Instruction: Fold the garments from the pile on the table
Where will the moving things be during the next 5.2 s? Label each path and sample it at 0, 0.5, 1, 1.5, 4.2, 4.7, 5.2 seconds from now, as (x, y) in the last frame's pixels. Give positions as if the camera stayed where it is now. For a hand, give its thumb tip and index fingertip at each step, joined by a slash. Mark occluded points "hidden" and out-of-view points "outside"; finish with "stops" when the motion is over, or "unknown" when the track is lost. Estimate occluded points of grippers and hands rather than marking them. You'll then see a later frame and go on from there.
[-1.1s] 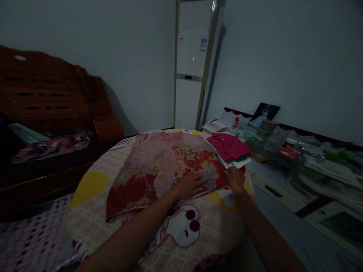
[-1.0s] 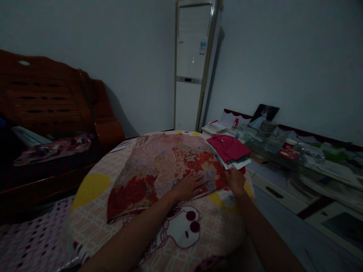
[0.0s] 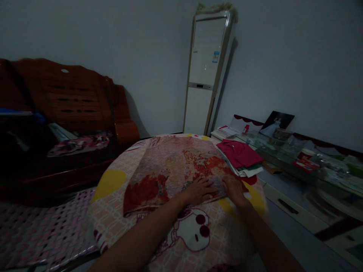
pink and red floral shirt: (180, 169) (180, 169) (180, 168) (181, 169) (199, 166) stops
left hand: (213, 198)/(218, 191) (163, 166)/(163, 161) (139, 178)/(136, 178) (150, 178)/(150, 179) unknown
right hand: (225, 180)/(223, 181) (196, 183)/(193, 177) (180, 194)/(178, 183) (179, 196)/(177, 184) (190, 190)/(185, 186) (189, 194)/(187, 190) (190, 195)/(187, 193)

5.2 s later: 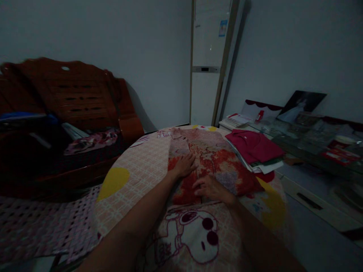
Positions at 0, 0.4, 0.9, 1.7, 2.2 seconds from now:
right hand: (196, 194)/(192, 191) (225, 166)/(222, 167) (258, 175)/(255, 174) (241, 172)/(237, 171) (220, 177)/(219, 175)

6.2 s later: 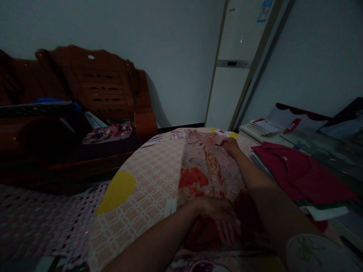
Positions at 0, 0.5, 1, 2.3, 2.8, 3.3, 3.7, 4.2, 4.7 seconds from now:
left hand: (242, 228)/(239, 242) (242, 229)/(238, 241) (241, 229)/(238, 241) (210, 175)/(209, 182) (186, 165)/(185, 160) (183, 163)/(184, 160) (205, 175)/(206, 170) stops
right hand: (223, 143)/(219, 143) (226, 140)/(224, 139) (220, 145)/(221, 144) (220, 165)/(216, 166) (216, 203)/(220, 209) (219, 208)/(219, 211) (224, 201)/(228, 210) (230, 202)/(231, 207) (226, 200)/(230, 209)

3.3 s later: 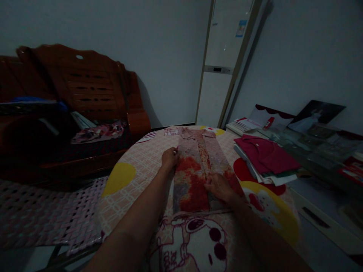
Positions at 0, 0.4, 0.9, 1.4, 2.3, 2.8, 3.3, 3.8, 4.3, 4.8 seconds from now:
pink and red floral shirt: (203, 165) (202, 165) (202, 165) (202, 165) (202, 164) (201, 157) (199, 150) (201, 154) (206, 184) (202, 193)
left hand: (177, 155)/(177, 152) (196, 163)/(197, 159) (195, 163)/(196, 157) (196, 163)/(197, 157) (199, 215)/(204, 207) (189, 174)/(200, 175) unknown
right hand: (207, 186)/(208, 188) (211, 179)/(215, 185) (216, 180)/(217, 184) (212, 179)/(216, 185) (234, 207)/(221, 199) (230, 173)/(223, 173) (220, 171)/(214, 169) (224, 176)/(222, 179) (242, 222)/(240, 225) (208, 168)/(208, 173)

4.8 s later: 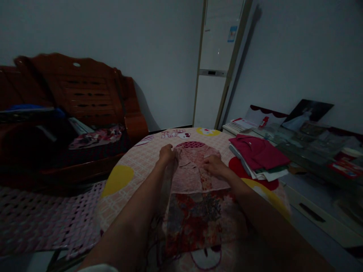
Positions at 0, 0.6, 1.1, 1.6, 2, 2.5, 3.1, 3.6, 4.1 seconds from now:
right hand: (204, 167)/(204, 172) (191, 166)/(188, 167) (187, 170)/(181, 164) (200, 157)/(197, 153) (198, 163)/(195, 159) (196, 164)/(194, 162) (199, 161)/(198, 156) (199, 162)/(200, 158) (210, 152)/(206, 151)

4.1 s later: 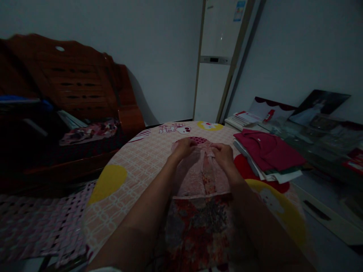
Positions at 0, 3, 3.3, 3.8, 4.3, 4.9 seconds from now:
left hand: (194, 148)/(197, 148) (178, 149)/(181, 145) (178, 147)/(180, 141) (198, 187)/(199, 189) (196, 202)/(196, 198) (198, 181)/(196, 182)
right hand: (213, 149)/(208, 148) (218, 147)/(212, 145) (213, 152)/(208, 151) (227, 193)/(223, 190) (229, 200)/(225, 194) (226, 183)/(225, 183)

